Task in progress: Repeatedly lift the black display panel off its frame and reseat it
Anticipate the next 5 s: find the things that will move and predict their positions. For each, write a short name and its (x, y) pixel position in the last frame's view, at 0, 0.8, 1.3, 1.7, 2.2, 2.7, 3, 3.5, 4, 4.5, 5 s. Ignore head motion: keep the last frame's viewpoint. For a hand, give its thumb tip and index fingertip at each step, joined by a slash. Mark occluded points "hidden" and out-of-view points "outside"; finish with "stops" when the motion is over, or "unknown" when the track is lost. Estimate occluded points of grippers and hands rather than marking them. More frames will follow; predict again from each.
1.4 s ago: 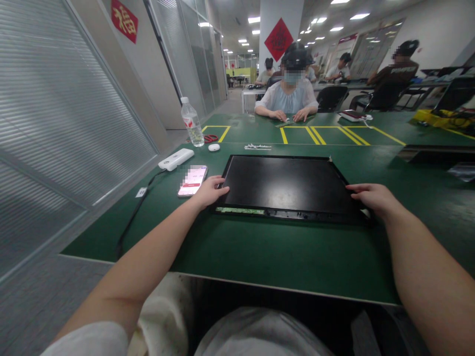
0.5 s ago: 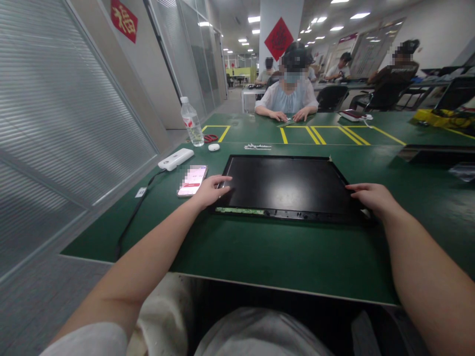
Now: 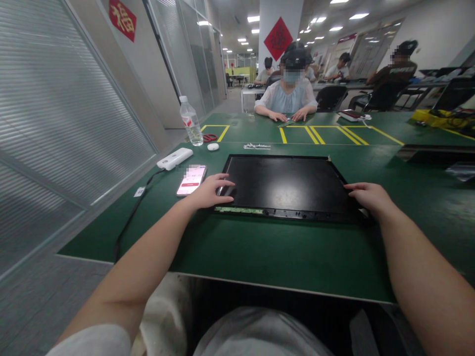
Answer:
left hand: (233, 201)/(234, 187) (229, 206)/(233, 193) (229, 205)/(233, 192) (231, 188)/(230, 178) (223, 185)/(222, 183) (222, 186)/(226, 183) (222, 180)/(228, 175) (222, 184)/(227, 174) (225, 184)/(225, 173) (229, 180)/(222, 171) (229, 181)/(228, 170)
right hand: (343, 188)/(345, 188) (332, 192)/(327, 187) (331, 193)/(327, 188) (332, 192)/(327, 188) (341, 189)/(349, 181) (338, 193)/(343, 190) stops

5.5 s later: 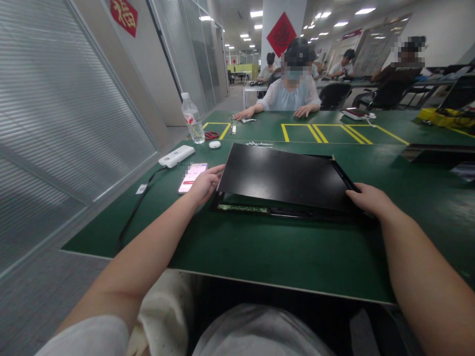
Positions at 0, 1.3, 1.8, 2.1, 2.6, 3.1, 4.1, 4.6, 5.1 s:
black display panel: (284, 175) (282, 174) (286, 169) (286, 168) (305, 169) (320, 169) (395, 169) (400, 169) (406, 173)
left hand: (220, 184)/(230, 163) (228, 179)/(230, 166) (228, 179)/(230, 162) (224, 178)/(227, 161) (223, 177)/(230, 164) (224, 167)/(231, 169) (242, 186)/(241, 184) (243, 191)/(245, 191) (242, 193)/(244, 192)

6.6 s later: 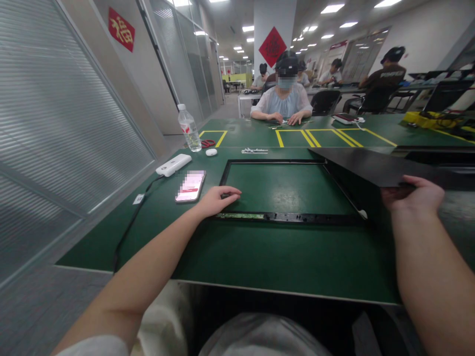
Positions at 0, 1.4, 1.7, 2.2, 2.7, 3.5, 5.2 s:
black display panel: (382, 168) (289, 176) (274, 174) (276, 175) (279, 179) stops
left hand: (240, 197)/(242, 196) (210, 172)/(213, 169) (206, 170)/(209, 167) (215, 175)/(215, 171) (222, 178)/(221, 174) (226, 180)/(225, 177) (228, 179)/(229, 177)
right hand: (402, 178)/(409, 174) (355, 176)/(350, 174) (355, 179)/(344, 174) (352, 178)/(347, 174) (350, 179)/(346, 177) (348, 178)/(346, 179) unknown

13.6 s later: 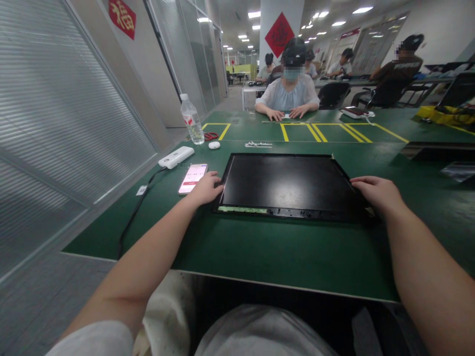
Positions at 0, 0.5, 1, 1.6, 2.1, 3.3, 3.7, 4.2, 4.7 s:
black display panel: (288, 181) (286, 176) (287, 176) (287, 176) (287, 177) (286, 177) (286, 177) (284, 174) (290, 163)
left hand: (226, 187)/(224, 186) (225, 177)/(226, 171) (227, 183)/(225, 170) (227, 182)/(225, 169) (227, 182)/(225, 169) (236, 186)/(232, 170) (235, 187)/(235, 170) (235, 182)/(236, 164) (229, 178)/(229, 152)
right hand: (352, 185)/(351, 184) (351, 185)/(350, 185) (351, 185)/(350, 186) (351, 185)/(350, 186) (351, 185)/(350, 186) (350, 186)/(350, 186) (349, 186)/(349, 186) (350, 185)/(349, 184) (361, 170)/(360, 174)

